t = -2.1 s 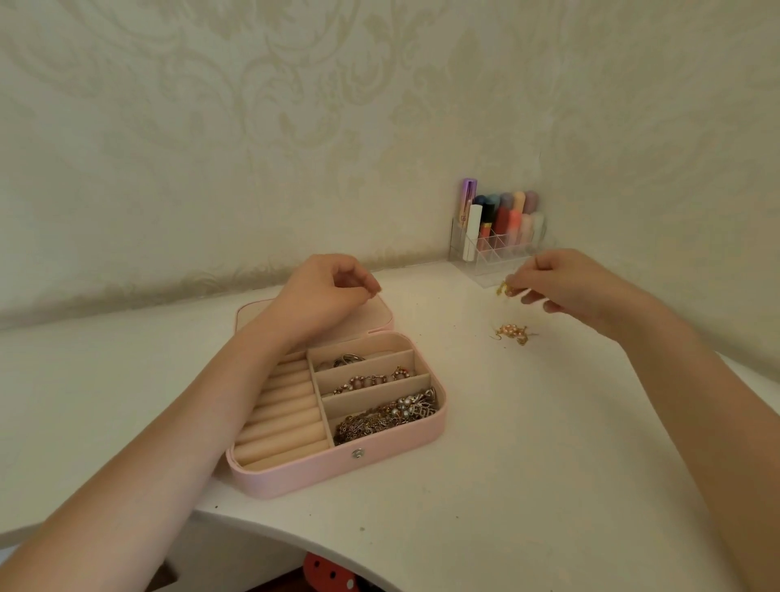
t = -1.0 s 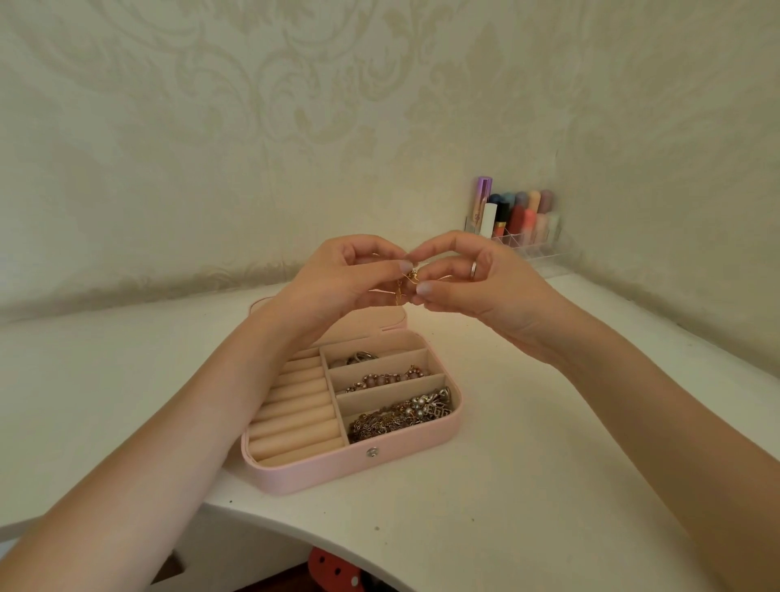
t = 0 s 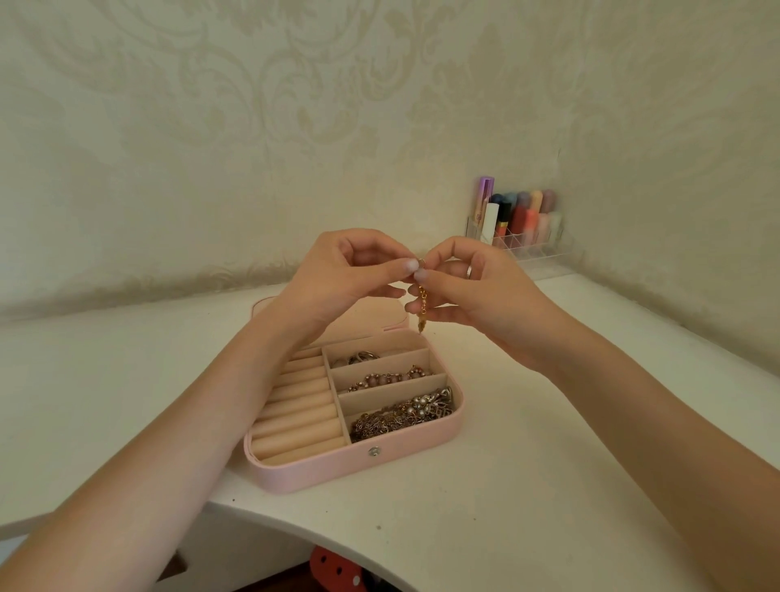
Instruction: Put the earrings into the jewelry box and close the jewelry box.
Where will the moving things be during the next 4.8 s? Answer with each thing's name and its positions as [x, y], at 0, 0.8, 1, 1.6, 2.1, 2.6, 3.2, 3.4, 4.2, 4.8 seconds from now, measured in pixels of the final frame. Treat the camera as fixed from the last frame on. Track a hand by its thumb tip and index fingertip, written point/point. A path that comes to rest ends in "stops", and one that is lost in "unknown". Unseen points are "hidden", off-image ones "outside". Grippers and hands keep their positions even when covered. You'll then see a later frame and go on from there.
gold leaf drop earring: [422, 303] [317, 336] [284, 358] [277, 369] [277, 367] [287, 366] [289, 366] [293, 374] [302, 374] [302, 374]
left hand: [416, 266]/[415, 262] [309, 319]/[307, 304] [284, 347]/[275, 335] [272, 349]/[275, 345] [276, 350]/[280, 350] [284, 360]/[288, 355] [284, 366]/[301, 343] [284, 367]/[301, 343] [334, 330]/[330, 320] [337, 339]/[334, 328]
right hand: [413, 274]/[420, 274] [335, 338]/[324, 336] [307, 350]/[290, 352] [306, 361]/[285, 363] [303, 361]/[282, 364] [310, 366]/[292, 364] [304, 381]/[294, 376] [310, 386]/[307, 384] [374, 331]/[383, 337] [518, 338]/[526, 333]

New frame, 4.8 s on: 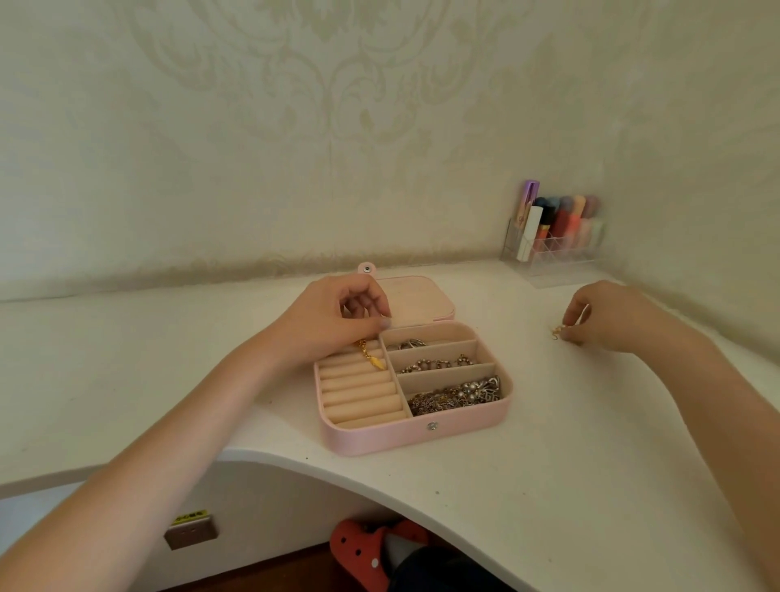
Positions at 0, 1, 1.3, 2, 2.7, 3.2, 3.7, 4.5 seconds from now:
flower dangle earring: [559, 331] [468, 305] [459, 311] [440, 305] [415, 315] [361, 368] [352, 369] [340, 381]
left hand: [391, 326]/[390, 315] [461, 292]/[463, 278] [452, 306]/[453, 292] [430, 294]/[430, 291] [398, 314]/[389, 298] [345, 367]/[355, 367] [323, 355]/[348, 366] [334, 373]/[349, 364]
right hand: [558, 338]/[567, 332] [458, 292]/[452, 310] [450, 292]/[443, 311] [440, 289]/[436, 298] [419, 314]/[422, 312] [365, 364]/[360, 366] [354, 366]/[343, 368] [345, 383]/[327, 383]

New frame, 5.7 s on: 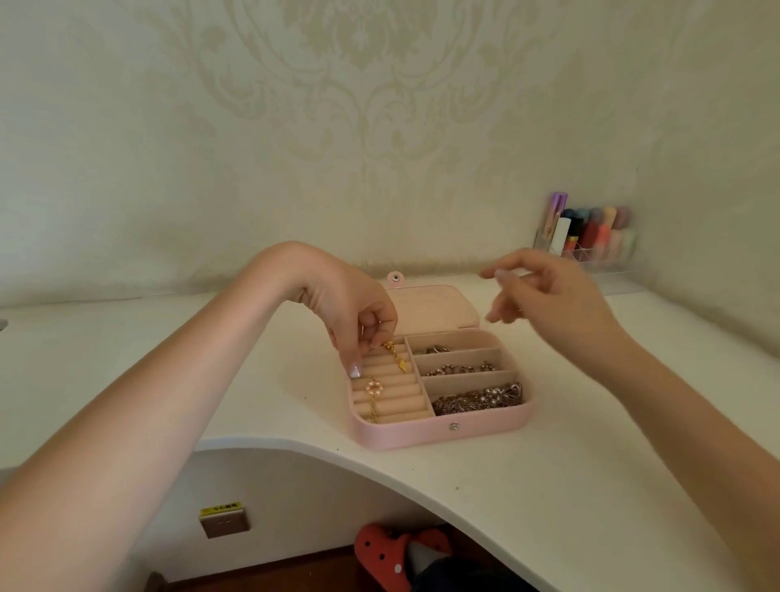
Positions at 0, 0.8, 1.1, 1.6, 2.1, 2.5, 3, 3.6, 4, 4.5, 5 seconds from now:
flower dangle earring: hidden [583, 336] [560, 324] [514, 313] [500, 322] [474, 316] [460, 308] [412, 353] [406, 379] [398, 387] [396, 389]
left hand: [354, 376]/[370, 346] [457, 331]/[452, 316] [476, 311]/[481, 294] [505, 322]/[495, 298] [471, 297]/[470, 301] [440, 295]/[440, 299] [427, 295]/[429, 299] [396, 327]/[396, 331] [393, 363]/[398, 361] [395, 367]/[395, 363] [387, 377]/[385, 364]
right hand: [497, 271]/[480, 276] [576, 335]/[591, 344] [549, 305]/[546, 321] [493, 297]/[494, 308] [482, 311]/[477, 305] [472, 322]/[469, 313] [458, 308]/[453, 311] [428, 356]/[418, 356] [425, 374]/[404, 376] [413, 390]/[392, 391] [409, 391]/[389, 394]

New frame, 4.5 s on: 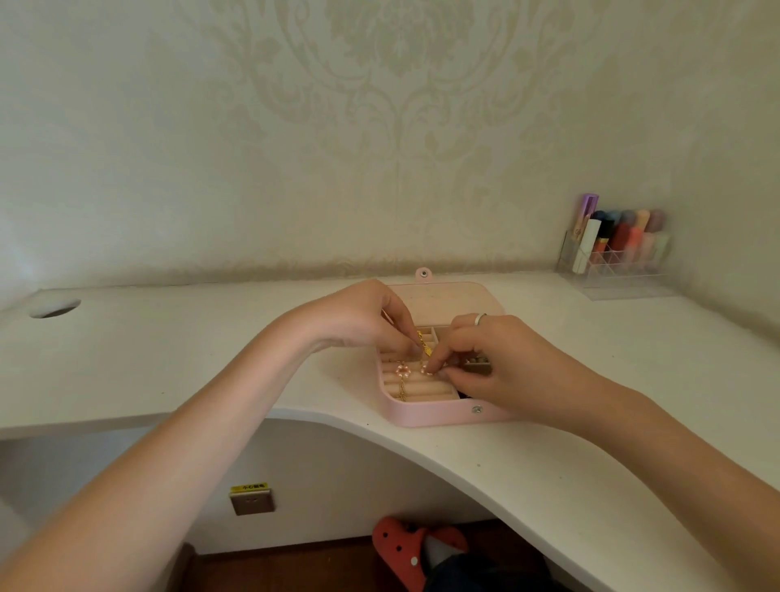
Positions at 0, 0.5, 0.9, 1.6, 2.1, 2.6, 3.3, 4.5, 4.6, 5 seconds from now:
pink jewelry box: [455, 369] [455, 369] [455, 369] [455, 369] [460, 365] [468, 348] [482, 335] [476, 332] [477, 320] [503, 284]
left hand: [422, 353]/[423, 349] [415, 362]/[413, 350] [417, 361]/[413, 346] [415, 358]/[415, 348] [396, 306]/[366, 342] [413, 293]/[407, 317] [432, 276]/[435, 290] [463, 362]/[417, 264] [459, 348]/[414, 271] [501, 311]/[462, 259]
right hand: [439, 374]/[419, 374] [435, 375]/[417, 376] [431, 380]/[412, 377] [494, 292]/[483, 297] [493, 317]/[487, 337] [522, 284]/[504, 308] [567, 316]/[514, 290] [496, 375]/[477, 279] [501, 356]/[487, 286] [549, 309]/[525, 262]

